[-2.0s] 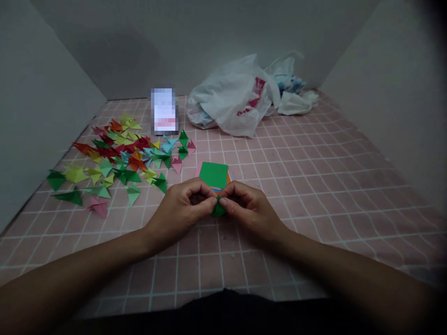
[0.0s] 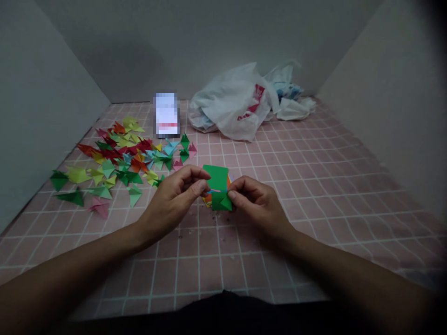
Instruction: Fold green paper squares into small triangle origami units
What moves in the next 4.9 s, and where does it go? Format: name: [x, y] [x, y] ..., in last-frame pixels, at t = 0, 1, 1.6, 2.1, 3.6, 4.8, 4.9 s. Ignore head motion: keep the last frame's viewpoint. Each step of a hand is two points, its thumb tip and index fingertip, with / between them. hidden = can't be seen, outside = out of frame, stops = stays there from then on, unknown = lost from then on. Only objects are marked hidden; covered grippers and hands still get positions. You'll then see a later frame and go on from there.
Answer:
left hand: [209, 182]/[210, 180] [219, 199]/[215, 195] [223, 202]/[223, 200] [221, 201]/[215, 206] [217, 196]/[213, 201] [219, 198]/[210, 193] [219, 197]/[210, 193]
right hand: [227, 194]/[231, 201] [231, 191]/[232, 197] [230, 195]/[230, 202] [228, 198]/[228, 204] [223, 196]/[221, 197] [219, 201]/[218, 199] [219, 201]/[218, 199]

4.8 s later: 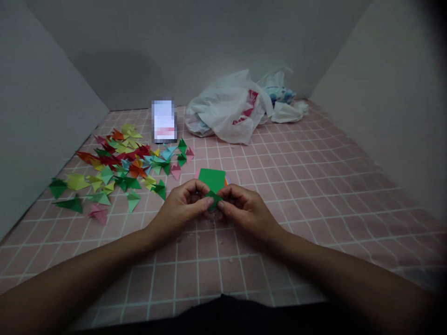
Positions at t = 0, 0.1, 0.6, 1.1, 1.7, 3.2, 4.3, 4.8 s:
left hand: [216, 201]/[207, 197] [216, 200]/[207, 196] [213, 194]/[206, 199] [216, 199]/[205, 208] [218, 197]/[208, 206] [216, 200]/[211, 204] [204, 182]/[202, 191] [211, 194]/[211, 206]
right hand: [216, 204]/[215, 202] [216, 204]/[215, 202] [218, 201]/[222, 207] [218, 202]/[226, 207] [216, 201]/[225, 208] [218, 201]/[226, 209] [218, 197]/[228, 206] [218, 200]/[221, 200]

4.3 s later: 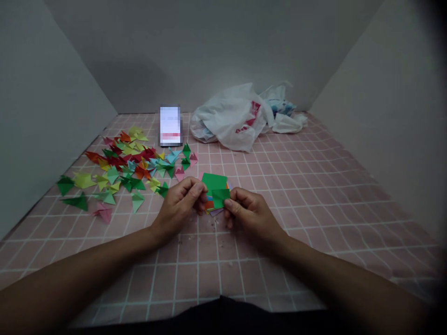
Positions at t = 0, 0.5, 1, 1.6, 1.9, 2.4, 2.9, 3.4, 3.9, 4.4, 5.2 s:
left hand: [209, 186]/[206, 195] [215, 197]/[214, 210] [219, 204]/[215, 194] [218, 202]/[214, 190] [212, 193]/[213, 195] [216, 199]/[216, 193] [219, 198]/[214, 195] [222, 208]/[216, 198] [220, 207]/[215, 200] [221, 205]/[214, 201] [219, 207]/[215, 207]
right hand: [221, 200]/[231, 211] [222, 204]/[224, 204] [222, 204]/[225, 199] [222, 205]/[221, 202] [217, 211]/[215, 200] [221, 204]/[221, 199] [218, 208]/[219, 202] [221, 202]/[224, 205] [220, 206]/[225, 206] [220, 206]/[226, 207] [221, 208]/[229, 211]

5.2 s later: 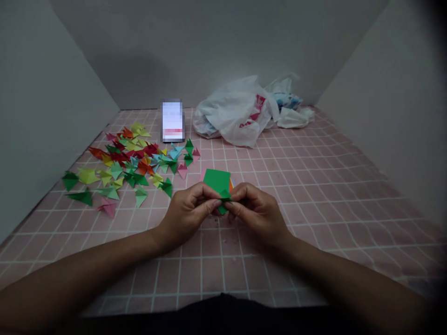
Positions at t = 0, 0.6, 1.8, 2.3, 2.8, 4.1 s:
left hand: [222, 202]/[218, 202] [219, 200]/[222, 196] [222, 192]/[208, 206] [220, 202]/[221, 206] [222, 201]/[216, 204] [221, 202]/[214, 201]

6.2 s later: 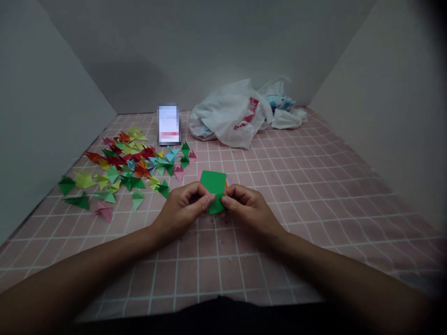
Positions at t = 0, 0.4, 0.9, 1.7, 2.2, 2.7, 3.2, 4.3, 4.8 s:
small folded green paper: [217, 204] [216, 203] [222, 213] [216, 201] [216, 196] [213, 195] [213, 198] [218, 194] [222, 214]
left hand: [215, 197]/[208, 207] [215, 200]/[209, 209] [219, 208]/[210, 218] [216, 198]/[206, 207] [217, 194]/[208, 206] [219, 204]/[213, 210] [212, 189]/[205, 203] [217, 199]/[213, 205] [219, 213]/[220, 216]
right hand: [219, 198]/[222, 206] [217, 204]/[227, 212] [221, 198]/[230, 212] [216, 200]/[222, 215] [220, 195]/[227, 209] [217, 200]/[224, 209] [214, 205]/[223, 213] [219, 200]/[222, 209] [219, 202]/[226, 212]

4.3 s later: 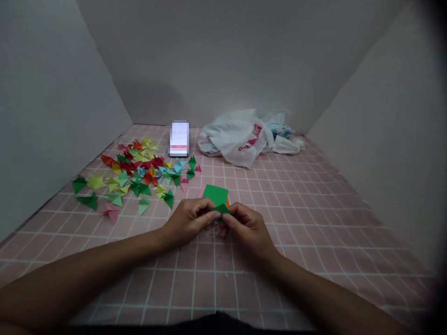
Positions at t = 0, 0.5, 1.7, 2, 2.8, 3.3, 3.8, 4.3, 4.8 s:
small folded green paper: [221, 210] [223, 230] [217, 202] [221, 213] [223, 208] [205, 198] [212, 215] stops
left hand: [220, 215]/[215, 220] [220, 228]/[221, 231] [211, 198]/[206, 207] [215, 209]/[209, 216] [223, 208]/[217, 200] [204, 204]/[198, 198] [214, 214]/[206, 213] [213, 216]/[206, 215] [211, 215]/[205, 217]
right hand: [222, 216]/[224, 225] [221, 218]/[227, 229] [228, 203]/[233, 212] [222, 213]/[227, 219] [231, 208]/[231, 214] [244, 210]/[246, 211] [213, 214]/[219, 212] [216, 217]/[220, 214] [221, 214]/[221, 212]

